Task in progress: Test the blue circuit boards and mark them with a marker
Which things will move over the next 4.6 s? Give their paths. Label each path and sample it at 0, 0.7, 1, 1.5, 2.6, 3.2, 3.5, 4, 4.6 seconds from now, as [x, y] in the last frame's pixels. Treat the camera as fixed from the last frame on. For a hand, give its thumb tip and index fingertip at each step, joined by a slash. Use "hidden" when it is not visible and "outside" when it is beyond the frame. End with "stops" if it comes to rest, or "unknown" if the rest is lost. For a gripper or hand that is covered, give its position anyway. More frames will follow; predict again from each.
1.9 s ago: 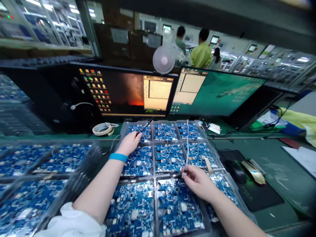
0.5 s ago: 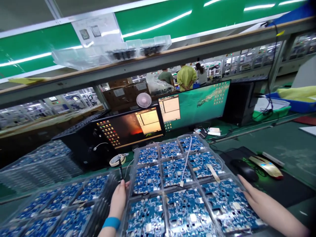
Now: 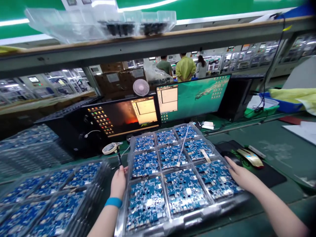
clear tray of blue circuit boards: [175, 168] [168, 165] stops
black marker pen: [119, 158] [149, 141] [168, 152] [166, 151] [154, 149] [155, 147] stops
white test cable: [184, 142] [169, 144] [157, 141] [151, 143] [138, 150] [155, 153] [157, 150] stops
left hand: [123, 167]/[129, 169] [149, 147]/[153, 150] [163, 159]/[163, 161] [162, 159]/[162, 160] [151, 157]/[155, 156] stops
right hand: [230, 168]/[226, 157] [176, 159]/[183, 164] [175, 160]/[179, 162] [178, 157]/[177, 157] [169, 164]/[172, 166] [179, 175]/[186, 181] stops

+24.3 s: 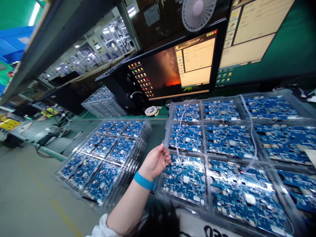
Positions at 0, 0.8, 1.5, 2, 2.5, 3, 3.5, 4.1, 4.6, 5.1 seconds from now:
black marker cap: hidden hidden hidden hidden hidden [196, 202] [200, 208] [204, 214] [216, 209] [215, 208]
left hand: [165, 145]/[165, 152] [165, 145]/[165, 151] [164, 143]/[164, 149] [164, 145]/[164, 150] [173, 159]/[172, 163] [200, 215]/[203, 212] outside/[207, 232] [215, 236]/[202, 218] outside/[220, 209] outside/[218, 209]

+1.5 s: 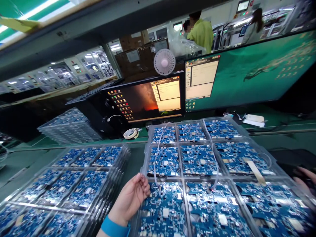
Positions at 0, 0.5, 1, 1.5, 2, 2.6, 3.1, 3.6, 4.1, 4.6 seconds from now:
left hand: [143, 174]/[143, 181] [143, 176]/[143, 182] [150, 193]/[150, 199] outside outside outside outside outside outside unknown

